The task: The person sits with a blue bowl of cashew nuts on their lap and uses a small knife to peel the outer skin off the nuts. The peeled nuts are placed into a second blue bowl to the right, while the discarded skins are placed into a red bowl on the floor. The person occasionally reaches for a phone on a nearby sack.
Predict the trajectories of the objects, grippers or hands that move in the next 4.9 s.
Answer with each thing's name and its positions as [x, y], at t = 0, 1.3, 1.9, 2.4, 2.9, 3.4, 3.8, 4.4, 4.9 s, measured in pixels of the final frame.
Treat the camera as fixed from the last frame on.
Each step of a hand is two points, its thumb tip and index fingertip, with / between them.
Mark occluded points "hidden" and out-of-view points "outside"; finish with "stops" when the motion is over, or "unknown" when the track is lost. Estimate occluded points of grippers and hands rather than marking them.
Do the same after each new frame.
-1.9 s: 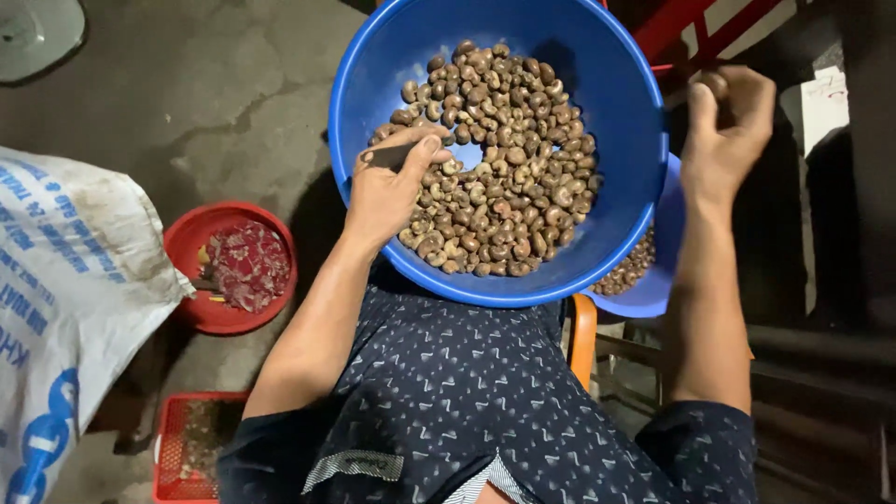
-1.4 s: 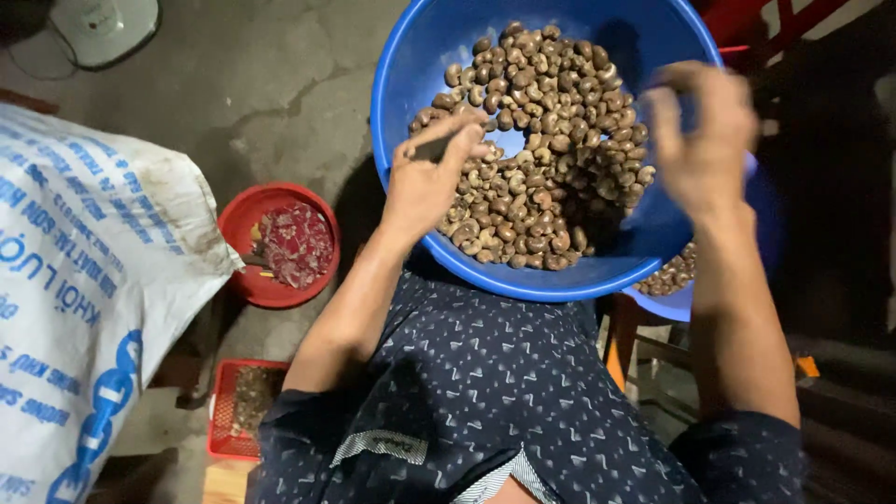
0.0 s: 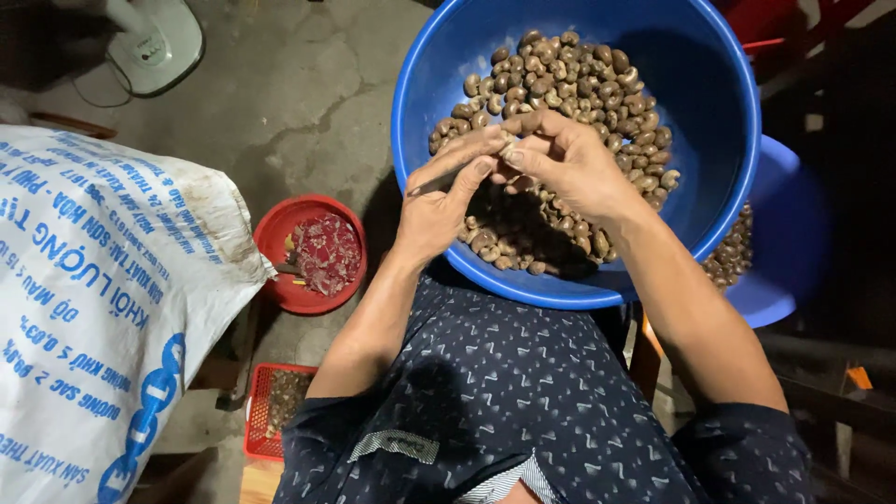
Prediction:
cashew nut: [510, 150] [509, 153] [500, 147] [503, 145] [503, 141] [505, 139] [507, 143] [772, 78] hidden
right hand: [512, 155]/[505, 127] [505, 164]/[504, 121] [502, 160]/[501, 128] [509, 156]/[509, 133] [508, 150]/[511, 126] [514, 145]/[519, 120] [508, 153]/[513, 130] [763, 83]/[784, 74] [637, 129]/[644, 111]

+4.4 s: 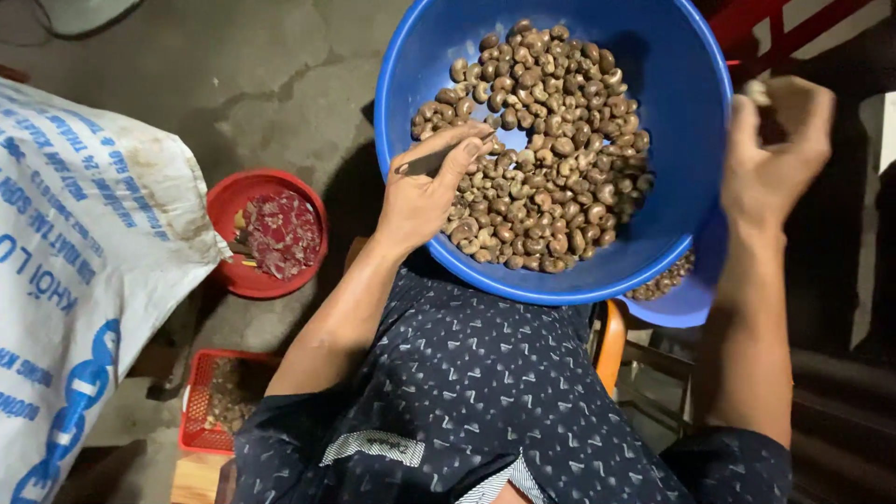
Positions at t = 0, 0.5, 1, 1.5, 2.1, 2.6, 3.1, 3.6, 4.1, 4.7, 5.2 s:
small knife: [428, 162] [436, 161] [439, 160] [433, 164] [437, 168] [436, 167] [432, 163] [432, 164] [440, 170] stops
left hand: [472, 144]/[485, 135] [481, 146]/[496, 145] [489, 146]/[499, 135] [480, 139]/[494, 121] [491, 148]/[504, 132] [493, 152]/[506, 133] [486, 146]/[498, 131] [485, 150]/[498, 135] [494, 156]/[505, 138] [498, 155]/[510, 139] [505, 157]/[517, 142]
right hand: [748, 96]/[769, 90] [628, 129]/[636, 112] [511, 192]/[495, 164] [515, 152]/[520, 125] [508, 150]/[508, 109] [511, 150]/[511, 108] [507, 154]/[510, 115] [507, 151]/[510, 113] [508, 152]/[507, 112] [515, 153]/[498, 122] [517, 145]/[502, 136]

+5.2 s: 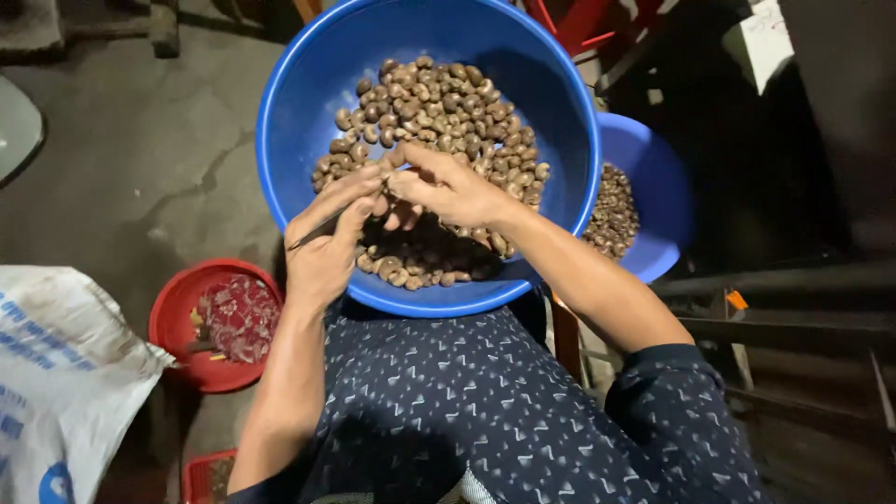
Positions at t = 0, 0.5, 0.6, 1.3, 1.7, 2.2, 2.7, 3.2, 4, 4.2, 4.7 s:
cashew nut: [391, 181] [487, 107] hidden hidden hidden hidden hidden hidden hidden hidden hidden
left hand: [374, 198]/[381, 182] [349, 193]/[363, 181] [353, 194]/[366, 183] [349, 192]/[360, 180] [354, 191]/[364, 178] [353, 199]/[366, 181] [360, 200]/[369, 180] [360, 197]/[369, 178] [353, 195]/[362, 179] [346, 194]/[356, 174] [351, 190]/[359, 172]
right hand: [390, 182]/[377, 177] [494, 104]/[487, 94] [562, 78]/[559, 74] [418, 231]/[387, 205] [426, 228]/[404, 206] [387, 177]/[379, 150] [383, 182]/[373, 158] [382, 184]/[372, 153] [376, 190]/[387, 169] [377, 190]/[382, 173] [379, 177]/[374, 177]

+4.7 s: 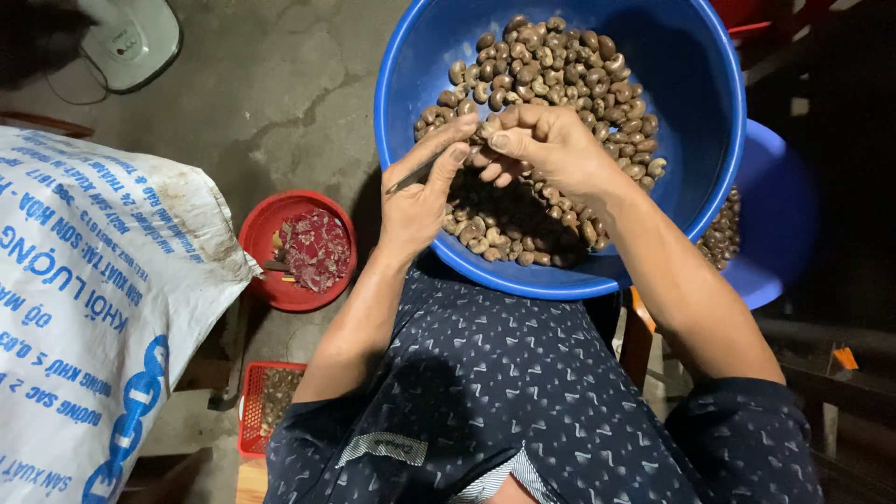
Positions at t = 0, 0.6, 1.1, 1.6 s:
small knife: [416, 175] [418, 173] [430, 173] [435, 173]
cashew nut: [489, 130] [648, 57] hidden hidden
right hand: [491, 137]/[484, 136] [644, 68]/[655, 61] [779, 69]/[790, 59] [568, 150]/[558, 130]

